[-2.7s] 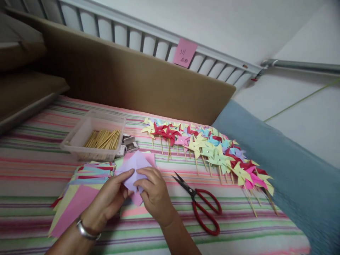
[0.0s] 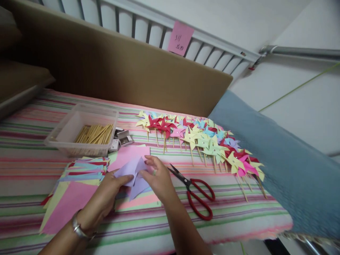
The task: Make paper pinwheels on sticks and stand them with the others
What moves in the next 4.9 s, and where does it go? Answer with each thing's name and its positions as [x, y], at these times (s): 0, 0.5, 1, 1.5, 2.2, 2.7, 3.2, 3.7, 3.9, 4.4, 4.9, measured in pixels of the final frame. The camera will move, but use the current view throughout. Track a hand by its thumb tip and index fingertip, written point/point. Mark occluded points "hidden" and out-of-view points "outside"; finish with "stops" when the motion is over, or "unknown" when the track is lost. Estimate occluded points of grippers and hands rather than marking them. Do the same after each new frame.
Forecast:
lavender paper pinwheel: [135, 175] [135, 178] [138, 179] [138, 177] [127, 168] [123, 167] [129, 174] [131, 176] [132, 176] [134, 183] [136, 187]
left hand: [135, 175]/[136, 173] [136, 177]/[139, 173] [139, 179]/[141, 174] [139, 178]/[141, 176] [128, 167]/[128, 168] [124, 168]/[124, 167] [132, 174]/[132, 173] [134, 175]/[133, 176] [135, 177]/[134, 177] [135, 186]/[139, 185] unknown
right hand: [141, 172]/[144, 157] [137, 178]/[139, 161] [139, 176]/[140, 162] [141, 174]/[142, 161] [143, 167]/[144, 158] [130, 180]/[126, 181] [134, 177]/[133, 180] [135, 178]/[134, 180] [135, 178]/[134, 181] [137, 181]/[138, 161] [137, 187]/[138, 183]

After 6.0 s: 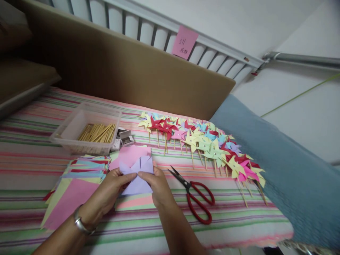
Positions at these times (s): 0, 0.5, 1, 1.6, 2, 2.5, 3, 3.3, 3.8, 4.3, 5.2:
lavender paper pinwheel: [137, 174] [125, 165] [130, 170] [132, 175] [134, 175] [137, 184] [138, 185] [138, 180] [135, 171] [126, 166] [132, 174]
left hand: [138, 174]/[139, 175] [126, 164]/[125, 162] [132, 170]/[130, 170] [135, 174]/[133, 176] [136, 175]/[135, 176] [138, 186]/[143, 182] [137, 186]/[139, 185] [136, 180]/[137, 168] [136, 169]/[136, 168] [129, 165]/[126, 167] [134, 172]/[133, 174]
right hand: [139, 172]/[138, 168] [145, 171]/[139, 164] [135, 177]/[133, 177] [136, 175]/[137, 178] [138, 175]/[138, 178] [143, 183]/[137, 169] [142, 187]/[141, 190] [140, 181]/[138, 183] [136, 171]/[136, 171] [144, 168]/[143, 163] [137, 174]/[135, 176]

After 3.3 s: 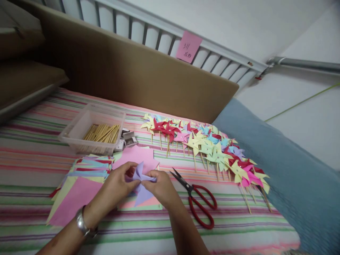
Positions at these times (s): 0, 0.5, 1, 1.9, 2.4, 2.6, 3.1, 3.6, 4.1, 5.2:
lavender paper pinwheel: [141, 181] [139, 172] [130, 167] [135, 174] [136, 175] [137, 175] [136, 174] [136, 177] [81, 147] [32, 135]
left hand: [139, 181]/[140, 169] [140, 170]/[140, 169] [133, 166]/[130, 167] [137, 172]/[136, 174] [139, 173]/[139, 176] [140, 174]/[140, 174] [138, 173]/[138, 174] [138, 177]/[139, 175] [84, 147]/[86, 144] [38, 133]/[39, 134]
right hand: [143, 182]/[141, 184] [140, 172]/[139, 171] [148, 169]/[146, 164] [141, 174]/[139, 177] [142, 174]/[141, 178] [142, 175]/[141, 178] [139, 173]/[139, 171] [135, 177]/[138, 180] [139, 171]/[139, 174] [124, 141]/[128, 139]

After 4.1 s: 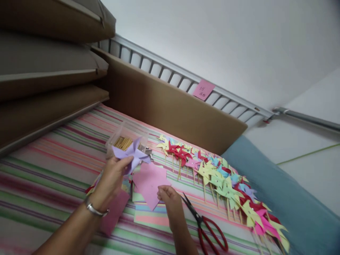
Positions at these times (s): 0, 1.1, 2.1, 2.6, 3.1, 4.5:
lavender paper pinwheel: [133, 155] [111, 141] hidden hidden [153, 174] [156, 183]
left hand: [136, 156]/[135, 154] [116, 141]/[114, 141] unknown
right hand: [159, 186]/[157, 189] [143, 156]/[146, 154] [161, 180]/[163, 181] [161, 182]/[163, 185] [161, 183]/[159, 184] [159, 186]/[157, 187]

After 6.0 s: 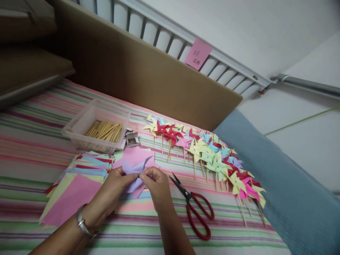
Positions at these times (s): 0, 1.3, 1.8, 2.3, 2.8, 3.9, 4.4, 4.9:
lavender paper pinwheel: [138, 174] [139, 175] [108, 170] [81, 170] [100, 171] [140, 183] [140, 187] [140, 186]
wooden stick: hidden hidden hidden hidden [106, 117] [144, 174] stops
left hand: [140, 173]/[140, 172] [144, 175]/[142, 175] [110, 172]/[111, 170] [79, 179]/[90, 167] [99, 178]/[99, 173] [139, 179]/[142, 180] stops
right hand: [141, 175]/[143, 178] [144, 176]/[146, 163] [120, 130]/[116, 130] [95, 136]/[100, 135] [107, 119]/[109, 123] [148, 180]/[145, 179] [147, 178]/[142, 180] [146, 177]/[143, 180]

